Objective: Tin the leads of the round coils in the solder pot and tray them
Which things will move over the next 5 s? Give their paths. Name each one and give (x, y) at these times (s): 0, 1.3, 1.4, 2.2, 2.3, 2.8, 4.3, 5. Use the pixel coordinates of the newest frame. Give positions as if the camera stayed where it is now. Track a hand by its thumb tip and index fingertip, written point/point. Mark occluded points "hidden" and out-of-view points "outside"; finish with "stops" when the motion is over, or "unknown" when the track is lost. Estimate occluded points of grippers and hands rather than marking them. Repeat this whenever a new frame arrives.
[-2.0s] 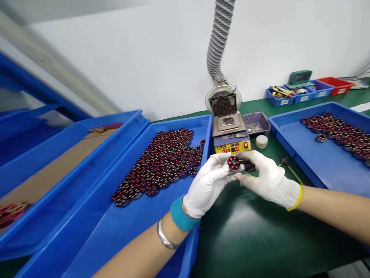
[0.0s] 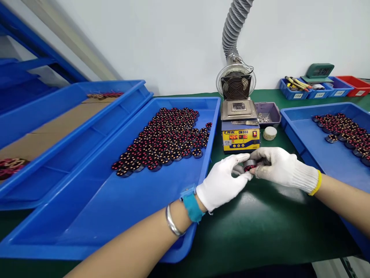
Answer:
round black coil with red windings: (249, 165) (247, 152) (247, 150) (250, 153) (249, 152) (255, 139) (240, 94) (230, 138)
left hand: (252, 177)/(252, 156) (254, 171)/(254, 157) (258, 172)/(257, 162) (241, 157)/(239, 169) (245, 163)/(242, 176) (247, 161)/(242, 174) (257, 183)/(254, 176) (229, 143)/(227, 137)
right hand: (252, 171)/(249, 164) (249, 150)/(246, 153) (250, 149)/(248, 153) (249, 158)/(247, 152) (250, 156)/(248, 151) (257, 140)/(255, 134) (238, 96)/(243, 95) (228, 138)/(225, 138)

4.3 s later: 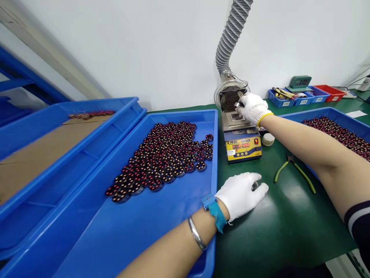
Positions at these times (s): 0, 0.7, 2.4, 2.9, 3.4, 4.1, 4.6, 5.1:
round black coil with red windings: (238, 105) (237, 146) (248, 101) (322, 137) hidden hidden hidden hidden
round black coil with copper windings: hidden hidden (204, 165) (206, 162) (208, 159) (237, 163) (250, 162) (239, 156)
left hand: (268, 187)/(263, 180) (238, 152)/(233, 146) (208, 169)/(203, 168) unknown
right hand: (237, 108)/(240, 106) (235, 147)/(231, 147) (245, 105)/(247, 105) (325, 136)/(325, 136) (306, 146)/(306, 140) (238, 183)/(232, 153) (250, 175)/(244, 151) (254, 169)/(253, 161)

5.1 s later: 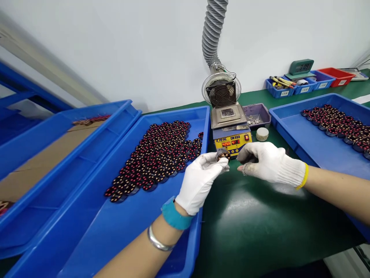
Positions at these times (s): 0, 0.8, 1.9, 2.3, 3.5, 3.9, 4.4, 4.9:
round black coil with copper windings: (223, 156) (239, 157) (236, 154) (237, 152) (228, 107) (216, 114) (229, 126) (232, 100)
left hand: (229, 161)/(222, 155) (233, 172)/(231, 177) (207, 158)/(213, 164) (223, 162)/(225, 170) (249, 183)/(245, 185) (228, 154)/(224, 145) (225, 152)/(222, 146) (230, 154)/(231, 151)
right hand: (239, 169)/(239, 161) (243, 161)/(236, 154) (237, 156)/(236, 152) (239, 152)/(238, 148) (229, 107)/(230, 102) (216, 115)/(222, 112) (227, 127)/(226, 124) (231, 106)/(230, 102)

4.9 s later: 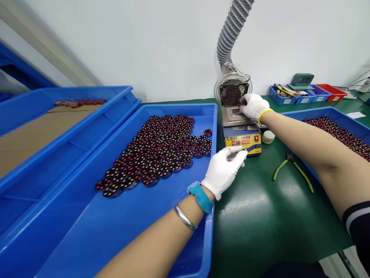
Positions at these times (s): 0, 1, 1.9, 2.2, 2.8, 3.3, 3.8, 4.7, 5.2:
round black coil with copper windings: (243, 101) (267, 102) hidden hidden hidden hidden hidden hidden hidden
round black coil with copper windings: hidden hidden hidden hidden (257, 164) (249, 167) (246, 165) (254, 167) (256, 160)
left hand: (246, 152)/(244, 149) (208, 156)/(208, 158) (210, 160)/(208, 162) (207, 168)/(207, 165) (257, 162)/(253, 149) (257, 168)/(246, 151) (250, 169)/(239, 146) (253, 176)/(251, 150) (258, 177)/(248, 187)
right hand: (242, 107)/(241, 102) (268, 101)/(265, 97) (330, 139)/(335, 138) unknown

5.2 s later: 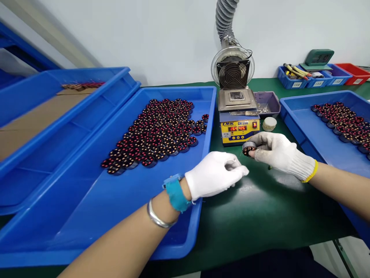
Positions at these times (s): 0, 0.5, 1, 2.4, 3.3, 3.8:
round black coil with copper windings: (249, 148) (249, 145) (248, 143) (249, 138) stops
left hand: (248, 166)/(238, 175) (232, 138)/(230, 149) (232, 138)/(232, 147) (260, 167)/(251, 165) (241, 144)/(234, 155) (230, 139)/(230, 154)
right hand: (249, 154)/(247, 148) (248, 146)/(250, 147) (248, 142)/(252, 148) (251, 136)/(251, 145) (247, 145)/(246, 141) (248, 141)/(249, 139)

